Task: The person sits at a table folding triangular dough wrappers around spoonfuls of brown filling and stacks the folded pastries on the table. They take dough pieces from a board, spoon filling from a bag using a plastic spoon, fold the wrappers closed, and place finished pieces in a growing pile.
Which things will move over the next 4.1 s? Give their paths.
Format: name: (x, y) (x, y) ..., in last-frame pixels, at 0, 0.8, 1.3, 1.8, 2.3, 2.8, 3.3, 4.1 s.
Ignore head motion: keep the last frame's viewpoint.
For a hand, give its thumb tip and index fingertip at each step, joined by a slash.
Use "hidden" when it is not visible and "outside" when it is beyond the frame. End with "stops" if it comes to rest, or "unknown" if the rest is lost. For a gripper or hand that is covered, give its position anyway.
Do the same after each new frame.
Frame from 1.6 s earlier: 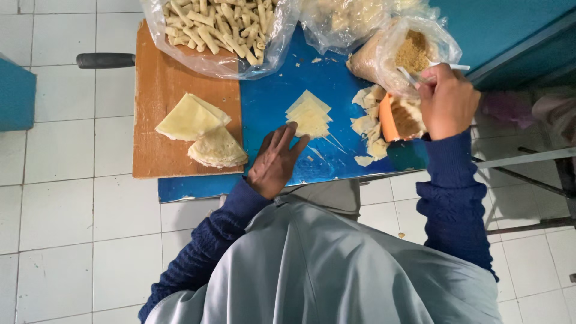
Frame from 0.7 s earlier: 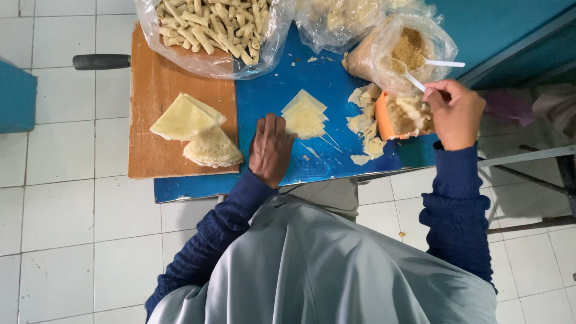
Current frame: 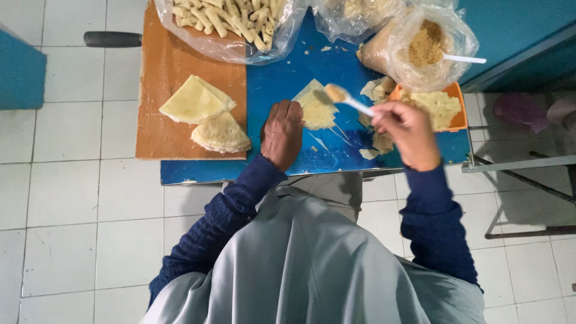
white plastic spoon: (351, 102) (315, 112) (405, 60) (415, 51) stops
triangular dough wrapper: (316, 114) (305, 110) (300, 109) (312, 103) (307, 107) (315, 115) stops
left hand: (300, 122)/(297, 118) (286, 110)/(288, 100) (287, 110)/(286, 98) (302, 111)/(305, 94) (291, 109)/(296, 97) (305, 116)/(309, 106) (314, 119)/(316, 114) (309, 111)/(308, 112)
right hand: (379, 116)/(373, 111) (342, 119)/(338, 115) (423, 83)/(421, 77) (332, 110)/(336, 103) (319, 113)/(324, 108) (326, 122)/(324, 114) (322, 112)/(327, 113) (318, 121)/(323, 113)

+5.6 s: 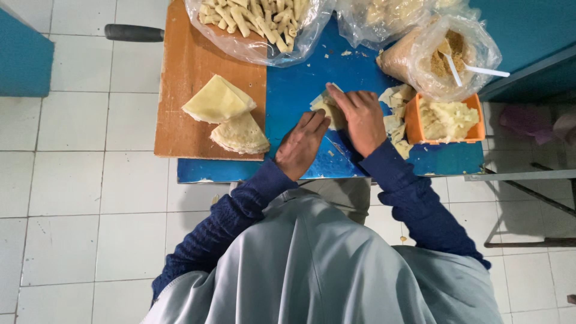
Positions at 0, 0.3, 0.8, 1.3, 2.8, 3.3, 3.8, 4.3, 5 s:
white plastic spoon: (450, 63) (450, 63) (469, 73) (465, 76) (469, 94) (473, 95) (359, 153) (345, 162) (450, 89)
triangular dough wrapper: (332, 116) (332, 116) (332, 116) (346, 125) (350, 164) (357, 179) (349, 176) (342, 173) (344, 176)
left hand: (315, 139)/(328, 119) (297, 155)/(309, 136) (355, 136)/(343, 123) (365, 129)/(366, 123) (347, 171)/(352, 145) (334, 180)/(341, 155) (329, 174)/(332, 153) (324, 168)/(329, 148) (328, 183)/(337, 167)
right hand: (340, 103)/(328, 80) (323, 44)/(320, 11) (523, 99)/(516, 100) (506, 104)/(518, 102) (524, 130)/(523, 123) (527, 133)/(526, 128) (405, 186)/(402, 179) (385, 195)/(381, 189) (478, 127)/(482, 115)

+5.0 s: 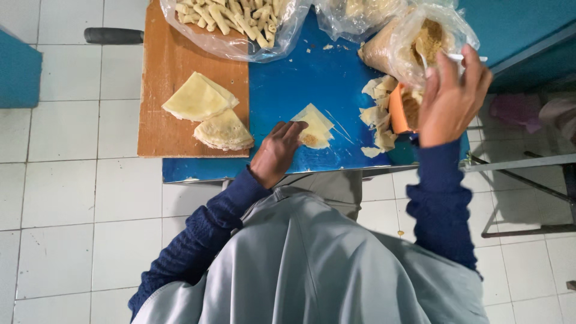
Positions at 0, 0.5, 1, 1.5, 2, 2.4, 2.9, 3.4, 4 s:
triangular dough wrapper: (313, 135) (316, 133) (311, 141) (306, 122) (305, 127) (304, 131) (302, 105) (293, 85) hidden
left hand: (299, 143)/(305, 125) (300, 139)/(305, 127) (307, 145)/(306, 144) (305, 128)/(302, 119) (302, 122)/(299, 121) (301, 134)/(302, 127) (296, 126)/(294, 103) (280, 118)/(269, 104) (300, 107)/(296, 102)
right hand: (433, 72)/(435, 59) (324, 156)/(331, 139) (322, 141)/(321, 137) (311, 124)/(314, 117) (311, 124)/(312, 119) (315, 136)/(316, 129) (322, 119)/(309, 96) (294, 84)/(290, 59) (432, 54)/(438, 49)

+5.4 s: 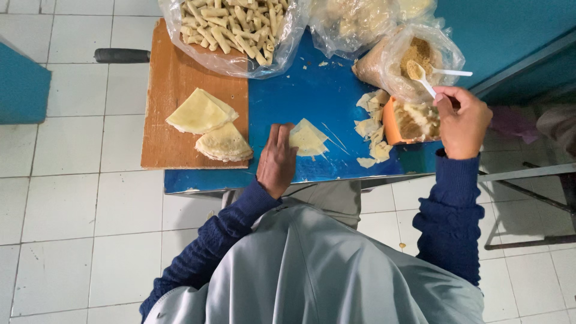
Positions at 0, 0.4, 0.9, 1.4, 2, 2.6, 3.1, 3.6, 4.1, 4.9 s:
white plastic spoon: (423, 80) (339, 132) (317, 144) (355, 122) (407, 89) stops
left hand: (293, 150)/(292, 125) (295, 149)/(293, 126) (287, 135)/(287, 123) (290, 132)/(292, 121) (290, 132)/(294, 122) (294, 143)/(296, 121) (299, 161)/(299, 135) (296, 143)/(297, 141) (296, 149)/(294, 144) (290, 147)/(288, 135)
right hand: (441, 93)/(439, 87) (358, 141)/(353, 134) (342, 153)/(332, 145) (374, 136)/(371, 129) (342, 137)/(338, 129) (319, 149)/(324, 146) (317, 157)/(309, 147) (312, 143)/(311, 139) (301, 151)/(304, 146) (309, 149)/(305, 138)

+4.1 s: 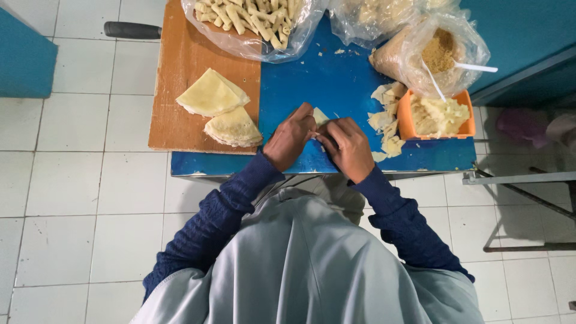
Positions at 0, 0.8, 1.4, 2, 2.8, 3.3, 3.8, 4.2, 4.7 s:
white plastic spoon: (432, 78) (432, 78) (432, 78) (432, 78) (438, 70) (440, 74) (456, 68) (368, 108) (336, 125)
triangular dough wrapper: (316, 133) (315, 126) (311, 112) hidden hidden hidden hidden hidden hidden
triangular dough wrapper: hidden hidden (311, 127) (324, 126) stops
left hand: (315, 134)/(313, 128) (308, 131)/(308, 119) (304, 129)/(298, 115) (314, 126)/(309, 120) (311, 128)/(307, 121) (307, 129)/(305, 120) (305, 128)/(307, 116) stops
right hand: (319, 136)/(323, 131) (328, 135)/(324, 123) (317, 116)/(308, 91) (383, 20)/(382, 1) (451, 84)/(452, 78) (448, 76)/(450, 74) (467, 70)/(469, 68) (381, 115)/(382, 110) (350, 128)/(346, 122)

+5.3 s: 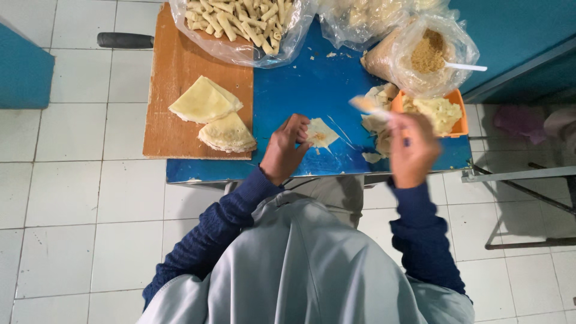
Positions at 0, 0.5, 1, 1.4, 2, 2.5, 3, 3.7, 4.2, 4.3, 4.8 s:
white plastic spoon: (377, 112) (439, 79) stops
triangular dough wrapper: (320, 134) (324, 134) (321, 135) (319, 132) (318, 146) (316, 151) (316, 154) (314, 151) (310, 150) (307, 151) (266, 88)
left hand: (310, 143)/(307, 124) (309, 138)/(312, 129) (310, 141)/(315, 132) (312, 139)/(312, 139) (312, 146)/(313, 145) (311, 151)/(307, 148) (312, 159)/(310, 154) (312, 153)/(308, 148) (297, 153)/(305, 144) (293, 163)/(302, 148) (215, 171)/(192, 160)
right hand: (395, 122)/(394, 117) (409, 100)/(411, 93) (325, 152)/(335, 136) (328, 142)/(328, 138) (325, 150)/(326, 144) (317, 156)/(319, 149) (321, 157)/(322, 151) (329, 158)/(320, 147) (326, 158)/(311, 145) (321, 159)/(310, 147) (273, 98)/(263, 82)

